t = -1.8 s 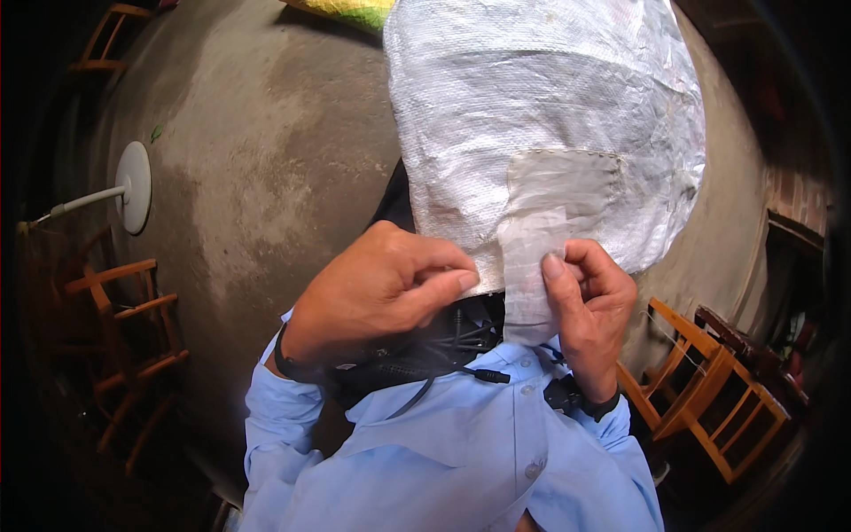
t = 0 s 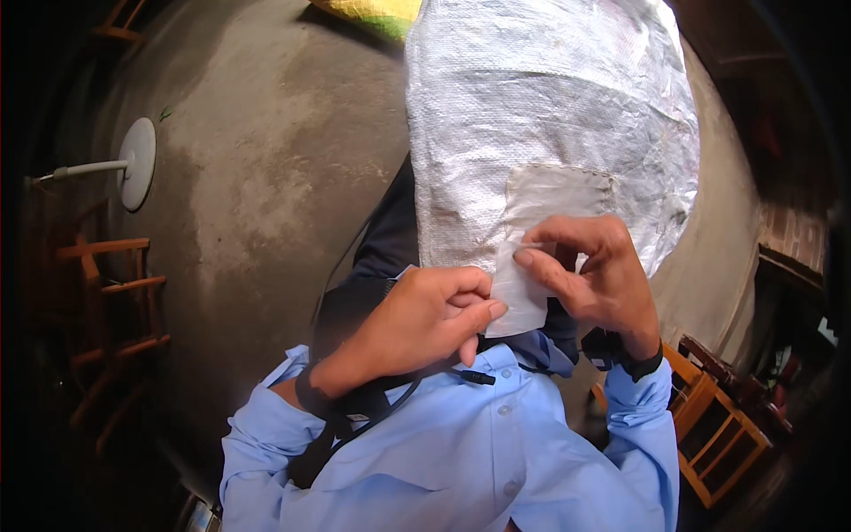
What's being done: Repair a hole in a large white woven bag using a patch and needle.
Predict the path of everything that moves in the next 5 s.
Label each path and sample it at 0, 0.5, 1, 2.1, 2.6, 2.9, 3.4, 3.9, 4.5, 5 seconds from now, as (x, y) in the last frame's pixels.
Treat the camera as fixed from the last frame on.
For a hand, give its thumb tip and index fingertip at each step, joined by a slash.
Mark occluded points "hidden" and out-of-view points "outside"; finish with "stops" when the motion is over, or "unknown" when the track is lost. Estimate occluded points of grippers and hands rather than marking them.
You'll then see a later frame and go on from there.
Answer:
small white fabric patch: (519, 286) (513, 284) (512, 283) (510, 280) (516, 269) (553, 256) (592, 215) (602, 218) stops
left hand: (499, 310)/(490, 322) (497, 283)/(495, 304) (494, 277)/(492, 301) (493, 274)/(495, 290) (493, 279)/(497, 289) (521, 270)/(523, 276) (557, 250)/(556, 249) (561, 264)/(578, 195) (556, 254)/(574, 239) (559, 234)/(565, 216)
right hand: (527, 259)/(532, 257) (519, 230)/(522, 230) (517, 228)/(520, 228) (513, 221)/(518, 223) (544, 262)/(547, 202) (563, 295)/(576, 251) (596, 263)/(611, 239) (597, 266)/(614, 244) (595, 261)/(612, 249) (596, 260)/(621, 253)

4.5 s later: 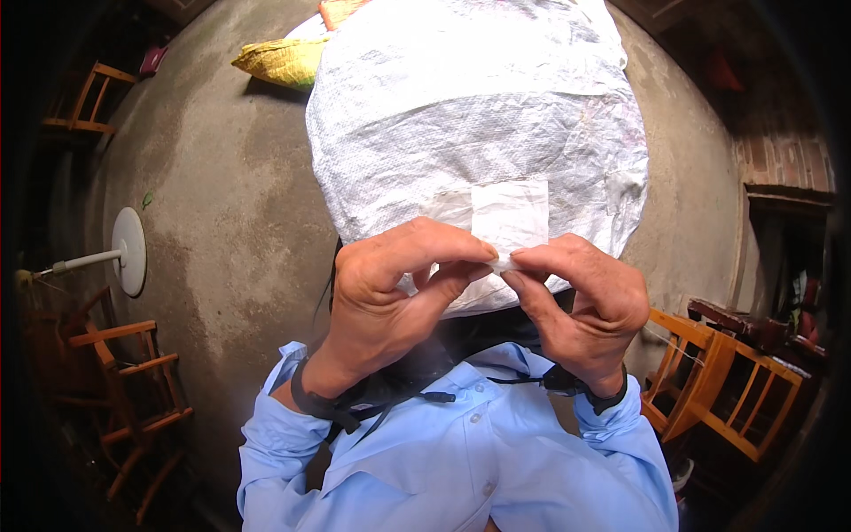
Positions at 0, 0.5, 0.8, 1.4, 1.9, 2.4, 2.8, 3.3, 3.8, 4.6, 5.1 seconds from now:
small white fabric patch: (509, 223) (506, 224) (499, 247) (498, 262) (488, 265) (488, 277) (490, 275) (497, 244) (505, 229) (521, 261) (512, 266)
left hand: (474, 274)/(482, 258) (460, 259)/(459, 241) (470, 262)/(502, 276) (499, 277)/(505, 257) (466, 234)/(488, 264) (467, 240)/(499, 265) (475, 252)/(504, 262) (480, 268)/(498, 253) (498, 251)/(503, 241) (509, 274)/(506, 268) (508, 279)/(502, 257)
right hand: (514, 271)/(522, 256) (515, 270)/(532, 257) (519, 290)/(522, 274) (523, 249)/(536, 225) (514, 265)/(531, 255) (507, 258)/(515, 254) (508, 256)/(517, 248) (514, 247)/(517, 236) (520, 266)/(527, 249) (545, 293)/(547, 284) (610, 315)/(603, 313)

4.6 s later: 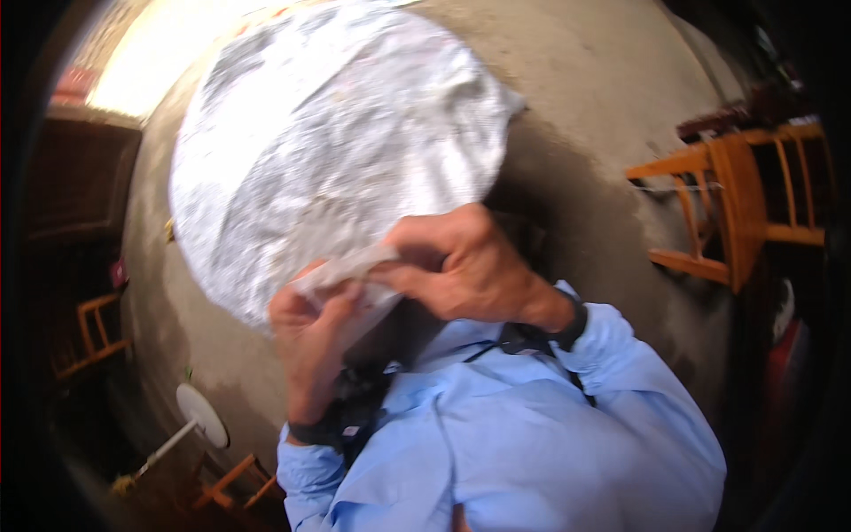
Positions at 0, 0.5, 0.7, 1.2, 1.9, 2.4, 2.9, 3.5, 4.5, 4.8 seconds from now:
small white fabric patch: (343, 269) (356, 271) (353, 270) (419, 315) (334, 266) (280, 253) (293, 255) (292, 266) (299, 271) (309, 269)
large black scissors: hidden (546, 260) (546, 260) (554, 244) (563, 221) (448, 296) (424, 285) (421, 300) (437, 297) (432, 294)
left hand: (347, 283)/(348, 279) (353, 286)/(344, 270) (345, 288)/(340, 275) (417, 326)/(415, 321) (329, 280)/(332, 266) (272, 268)/(290, 247) (285, 269)/(304, 245) (287, 272)/(310, 276) (295, 277)/(312, 262) (311, 284)/(324, 265)
right hand: (381, 279)/(379, 269) (563, 214)/(556, 218) (544, 248)/(546, 251) (526, 263)/(536, 264) (563, 232)/(553, 235) (532, 318)/(468, 351) (500, 302)/(434, 342) (472, 343)/(443, 357) (498, 326)/(457, 358) (497, 327)/(448, 352)

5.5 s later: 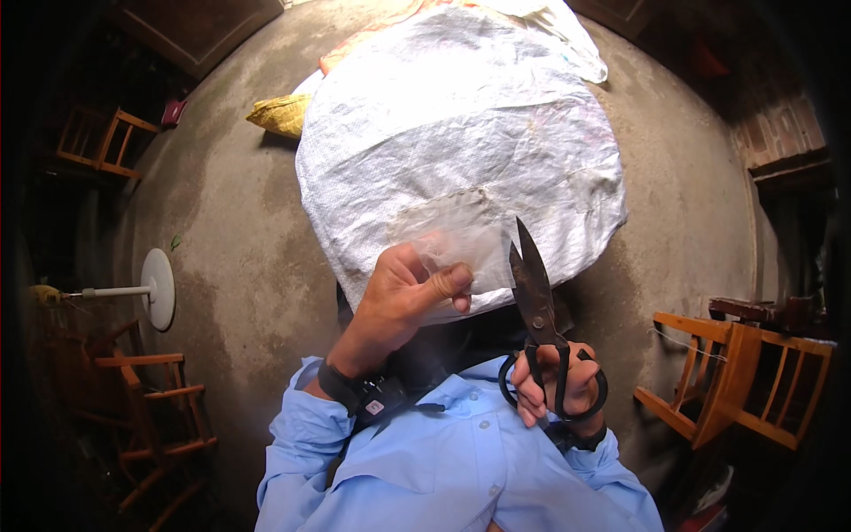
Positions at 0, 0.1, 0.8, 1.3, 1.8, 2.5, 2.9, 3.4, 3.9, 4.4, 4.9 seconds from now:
small white fabric patch: (468, 254) (473, 259) (504, 301) (511, 332) (523, 361) (531, 310) (409, 251) (386, 248) (383, 197) (365, 205) (384, 220)
large black scissors: (539, 322) (538, 319) (628, 238) (555, 243) (581, 259) (603, 282) (556, 348) (569, 365) (569, 365) hidden hidden
needle with white thread: (691, 346) (691, 346) (691, 346) (691, 346) (691, 346) (691, 346) (691, 346) (691, 346) (691, 346) (688, 347) (644, 301)
left hand: (467, 270)/(476, 257) (470, 275)/(479, 267) (496, 313)/(496, 308) (503, 333)/(508, 305) (499, 343)/(536, 314) (486, 329)/(497, 326) (380, 236)/(385, 216) (348, 211)/(350, 196) (352, 178)/(350, 160) (345, 203)/(343, 189) (374, 208)/(371, 197)
right hand: (597, 370)/(509, 374) (600, 366)/(507, 371) (563, 290)/(560, 285) (532, 310)/(531, 304) (538, 320)/(531, 312) (557, 309)/(559, 303) (546, 342)/(555, 346) (707, 367)/(713, 365) (722, 365)/(724, 366) (728, 355)/(730, 357) (652, 296)/(649, 285)

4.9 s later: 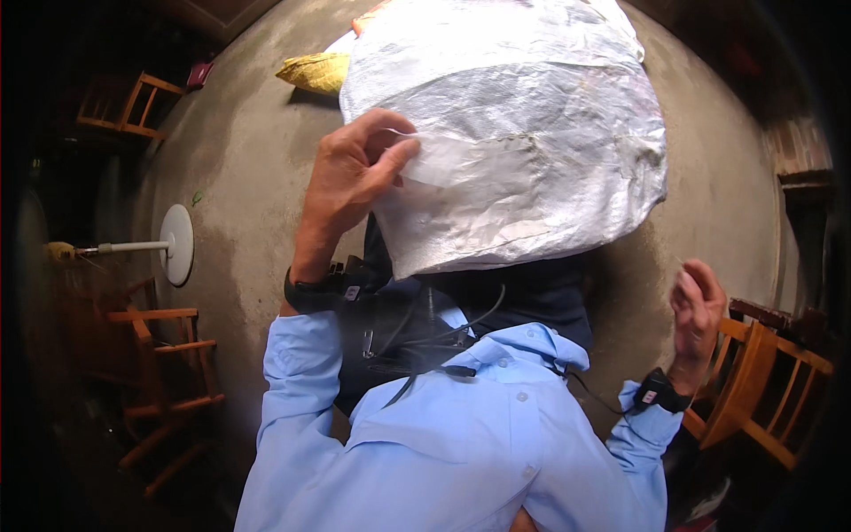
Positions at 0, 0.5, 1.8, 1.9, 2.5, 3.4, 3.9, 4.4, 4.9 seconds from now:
large white woven bag: (505, 130) (505, 130) (505, 135) (505, 133) (469, 101) (465, 135) (464, 117) (482, 99) (415, 80)
small white fabric patch: (428, 160) (435, 178) (510, 203) (513, 203) (515, 154) (571, 119) (528, 132) (513, 149) (535, 138)
needle with white thread: (683, 277) (529, 182) hidden hidden (618, 164) (599, 213) hidden hidden hidden
left hand: (420, 145)/(416, 135) (423, 160)/(423, 152) (402, 129)/(418, 127) (400, 131)/(418, 127) (397, 150)/(398, 127) (420, 177)/(446, 181) (320, 150)/(343, 142) (335, 49)/(354, 51) (254, 0)/(257, 1)
right hand: (687, 278)/(684, 267) (531, 172)/(509, 158) (535, 219)/(530, 212) (541, 218)/(536, 213) (526, 204)/(519, 203) (593, 132)/(586, 136) (549, 137)/(551, 131) (531, 160)/(532, 154) (559, 145)/(550, 149)

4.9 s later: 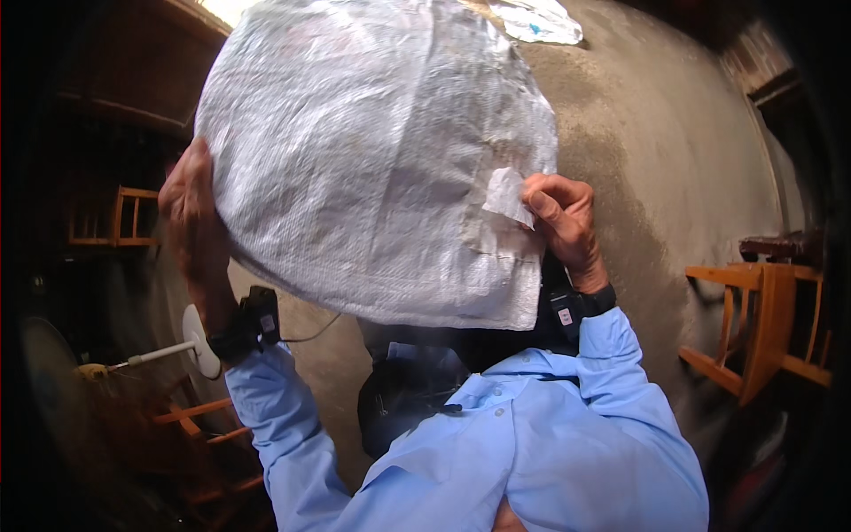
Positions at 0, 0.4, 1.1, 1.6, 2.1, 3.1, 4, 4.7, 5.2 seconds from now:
large white woven bag: (379, 166) (379, 180) (405, 195) (410, 193) (416, 174) (276, 169) (411, 217) (411, 204) (415, 184)
small white fabric patch: (508, 197) (521, 214) (539, 195) (559, 112) (557, 88) hidden hidden (490, 216) (455, 227)
left hand: (197, 150)/(200, 139) (98, 243)/(120, 223) (239, 209)/(243, 201) (249, 176)/(249, 164) (263, 161)/(269, 149) (79, 295)/(71, 271) (237, 199)/(229, 176) (446, 315)/(481, 281) (357, 261)/(374, 219)
right hand: (532, 198)/(524, 202) (543, 218)/(532, 223) (561, 197)/(555, 194) (574, 115)/(571, 115) (576, 90)/(572, 88) unknown

